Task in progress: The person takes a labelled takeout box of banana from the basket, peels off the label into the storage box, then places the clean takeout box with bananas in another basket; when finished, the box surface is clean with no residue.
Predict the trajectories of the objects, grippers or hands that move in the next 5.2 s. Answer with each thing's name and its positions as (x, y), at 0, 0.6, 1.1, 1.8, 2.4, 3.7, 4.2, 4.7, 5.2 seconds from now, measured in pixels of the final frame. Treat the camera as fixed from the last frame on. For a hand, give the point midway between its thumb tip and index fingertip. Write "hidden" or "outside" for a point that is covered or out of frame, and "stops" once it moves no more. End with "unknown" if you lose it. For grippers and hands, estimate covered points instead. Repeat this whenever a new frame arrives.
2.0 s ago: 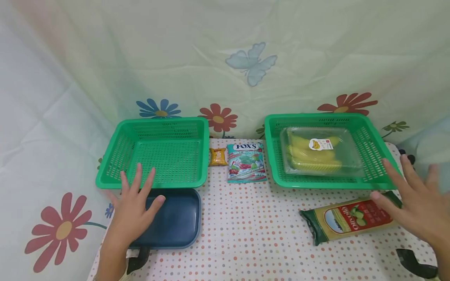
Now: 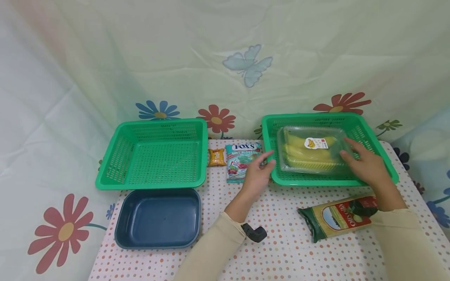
clear plastic takeout box of bananas: (316, 150) (315, 149) (320, 154) (328, 148) (326, 164) (307, 219) (272, 221) (262, 226) (266, 228)
white banana sticker label: (316, 144) (315, 141) (320, 145) (334, 135) (328, 154) (305, 205) (270, 212) (259, 221) (265, 221)
left hand: (284, 155) (286, 158) (284, 156) (284, 156) (284, 157) (253, 170) (241, 187) (236, 192) (242, 193)
right hand: (355, 144) (359, 142) (363, 143) (377, 146) (373, 159) (357, 202) (322, 206) (307, 212) (306, 203)

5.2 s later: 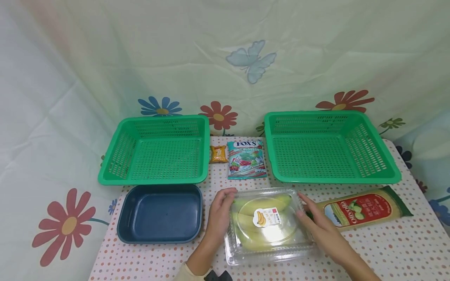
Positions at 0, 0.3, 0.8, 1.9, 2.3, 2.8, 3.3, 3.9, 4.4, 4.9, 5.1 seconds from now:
clear plastic takeout box of bananas: (268, 224) (264, 218) (260, 213) stops
white banana sticker label: (266, 217) (263, 211) (260, 207) (260, 207) (260, 207) (259, 207) (258, 208) (258, 208) stops
right hand: (308, 199) (306, 196) (303, 194) (303, 194) (295, 198) (269, 200) (267, 204) (267, 207) (266, 206) (262, 206) (261, 206)

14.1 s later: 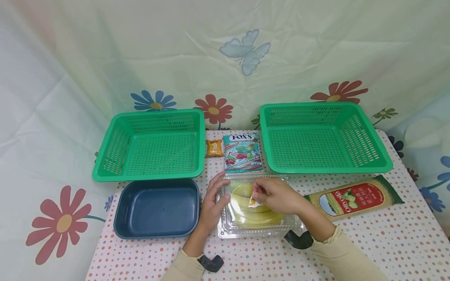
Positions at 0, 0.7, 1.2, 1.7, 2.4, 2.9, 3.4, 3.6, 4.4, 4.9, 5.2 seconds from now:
white banana sticker label: (253, 201) (254, 201) (254, 201) (255, 201) (255, 201) (256, 201) (258, 201) (261, 200) (254, 189) (199, 188) (151, 202)
right hand: (264, 197) (265, 197) (265, 197) (265, 197) (266, 197) (266, 196) (267, 197) (269, 195) (264, 181) (205, 186) (160, 198)

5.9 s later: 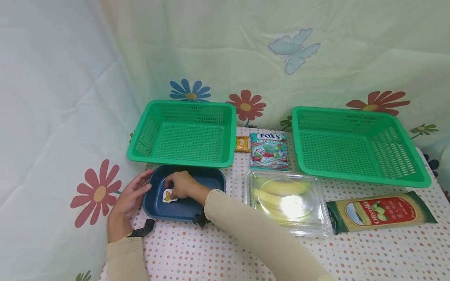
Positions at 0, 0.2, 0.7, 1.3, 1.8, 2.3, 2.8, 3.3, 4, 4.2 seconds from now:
clear plastic takeout box of bananas: (288, 203) (288, 203) (288, 203) (288, 203) (288, 203) (288, 203) (288, 203) (280, 206) (224, 145) (205, 135)
left hand: (162, 177) (162, 178) (161, 178) (161, 178) (160, 178) (174, 175) (254, 181) (254, 188) (196, 137) (182, 128)
right hand: (179, 193) (183, 192) (188, 192) (200, 192) (238, 190) (294, 182) (328, 189) (324, 190) (271, 134) (247, 125)

